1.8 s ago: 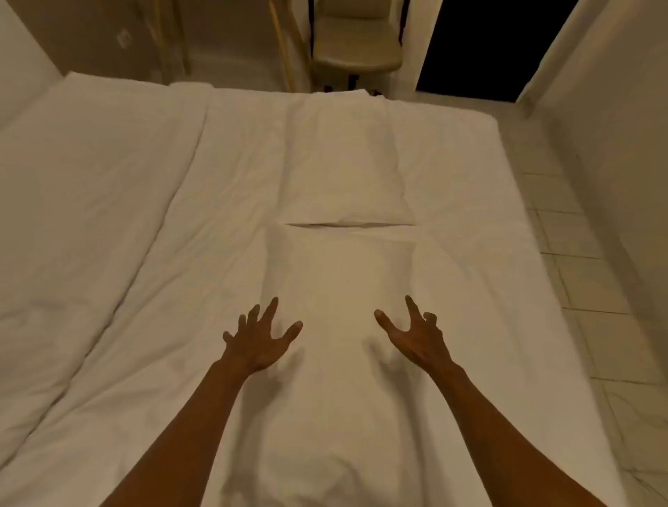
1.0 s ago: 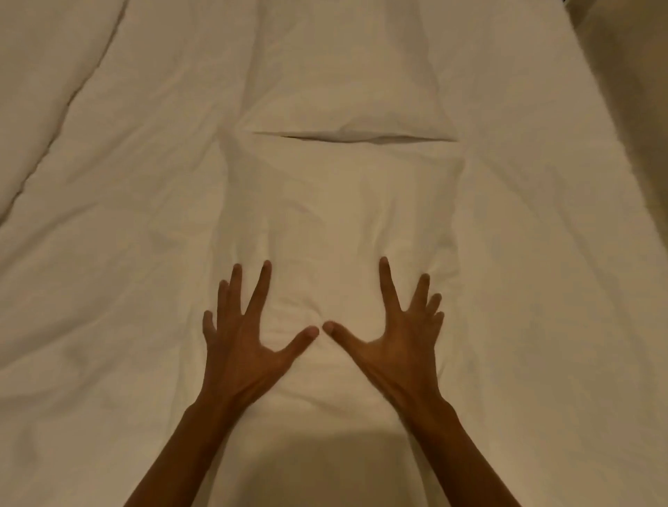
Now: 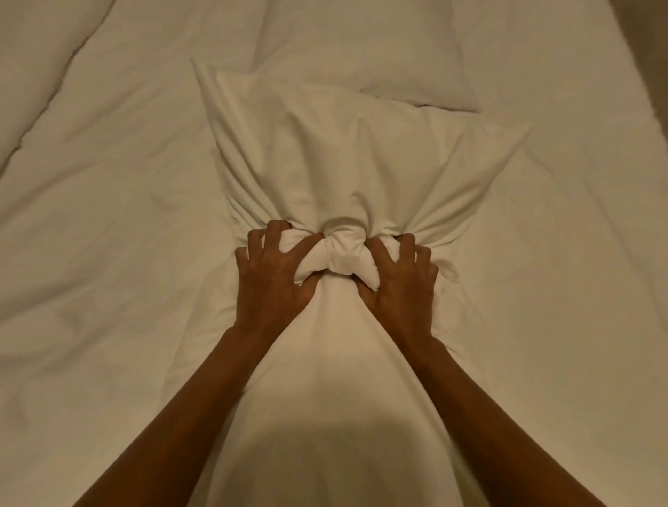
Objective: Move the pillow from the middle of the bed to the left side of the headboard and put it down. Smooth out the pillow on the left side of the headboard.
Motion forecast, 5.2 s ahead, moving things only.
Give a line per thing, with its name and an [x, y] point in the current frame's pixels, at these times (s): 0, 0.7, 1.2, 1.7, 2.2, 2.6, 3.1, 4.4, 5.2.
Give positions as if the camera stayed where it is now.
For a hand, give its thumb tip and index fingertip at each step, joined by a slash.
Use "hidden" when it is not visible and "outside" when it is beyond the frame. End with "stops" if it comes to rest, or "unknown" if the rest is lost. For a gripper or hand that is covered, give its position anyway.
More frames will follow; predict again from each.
white pillow: [339, 293] hidden hidden hidden hidden hidden outside outside outside

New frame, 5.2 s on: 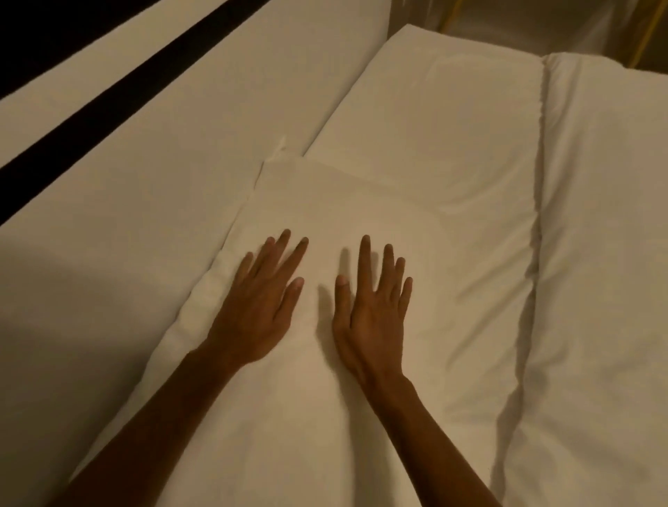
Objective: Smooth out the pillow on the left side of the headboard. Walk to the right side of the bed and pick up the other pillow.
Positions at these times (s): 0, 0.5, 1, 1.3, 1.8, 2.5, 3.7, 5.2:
left hand: [296, 282]/[300, 243] [225, 384]/[235, 340] [165, 429]/[159, 378] outside/[156, 462] unknown
right hand: [345, 280]/[369, 243] [335, 384]/[365, 347] [344, 467]/[395, 433] outside/[390, 479] unknown

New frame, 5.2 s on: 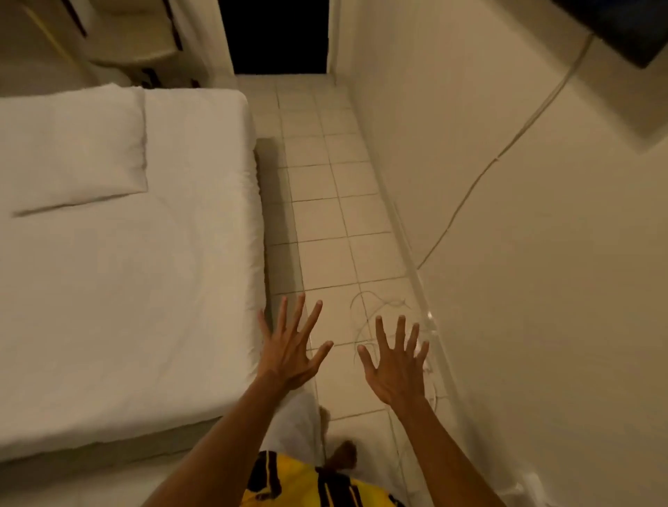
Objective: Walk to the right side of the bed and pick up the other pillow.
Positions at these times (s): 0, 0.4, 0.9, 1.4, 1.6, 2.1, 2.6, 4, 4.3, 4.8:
left hand: [332, 342]/[317, 301] [319, 250]/[298, 226] [296, 154]/[276, 140] [297, 87]/[280, 82] [290, 71]/[274, 67] [274, 23]/[260, 30] outside/[242, 4] outside outside/[93, 5] [63, 6]/[65, 25]
right hand: [362, 347]/[383, 320] [343, 245]/[359, 227] [318, 143]/[329, 133] [317, 78]/[320, 77] [309, 65]/[313, 63] [294, 24]/[296, 25] outside outside outside [38, 6]/[25, 23]

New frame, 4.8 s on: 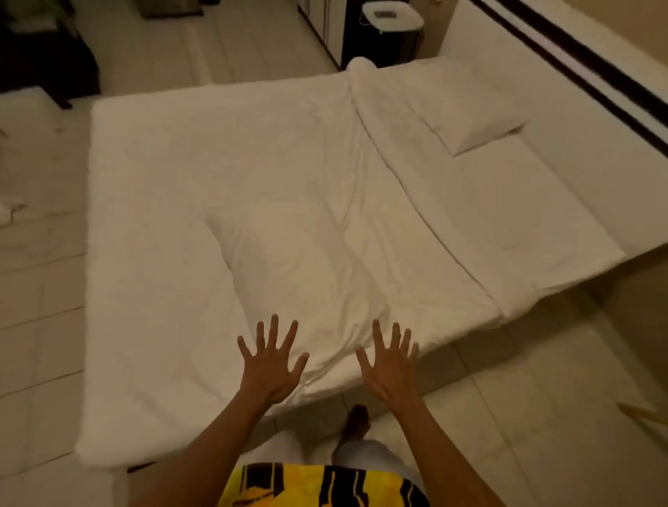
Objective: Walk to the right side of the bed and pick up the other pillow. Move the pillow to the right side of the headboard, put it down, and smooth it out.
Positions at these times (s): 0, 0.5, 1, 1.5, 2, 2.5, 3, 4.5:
white pillow: [297, 282] [297, 282] [297, 282] [297, 282] [294, 265] [297, 262] [306, 227] [622, 154]
left hand: [305, 351]/[292, 319] [300, 291]/[278, 276] [283, 248]/[262, 236] [284, 264]/[259, 255] [286, 267]/[269, 259] [284, 269]/[281, 252] [288, 233]/[282, 210] [609, 137]/[604, 119]
right hand: [358, 346]/[377, 322] [344, 286]/[356, 259] [291, 240]/[295, 220] [309, 251]/[317, 228] [299, 259]/[306, 240] [310, 248]/[305, 239] [322, 214]/[316, 198] outside/[655, 113]

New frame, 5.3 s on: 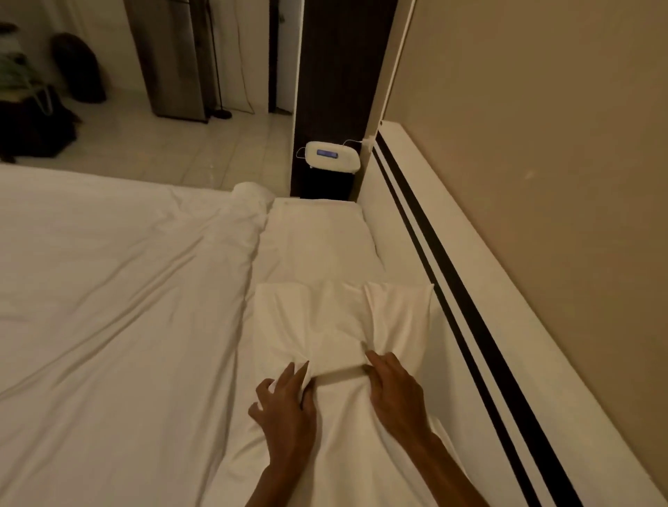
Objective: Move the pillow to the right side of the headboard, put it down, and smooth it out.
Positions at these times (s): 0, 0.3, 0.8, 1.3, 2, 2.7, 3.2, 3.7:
white pillow: [342, 397] [354, 386] [356, 406] [360, 406] [354, 405] stops
left hand: [307, 386]/[306, 364] [342, 390]/[330, 372] [324, 406]/[300, 390] [311, 402]/[293, 381] [341, 356]/[336, 338] [341, 363]/[334, 344] [341, 423]/[339, 399] [329, 477]/[328, 449]
right hand: [370, 369]/[364, 354] [371, 385]/[375, 369] [372, 399]/[384, 376] [359, 394]/[372, 373] [360, 346]/[366, 331] [361, 353]/[369, 336] [357, 417]/[360, 394] [378, 469]/[391, 440]

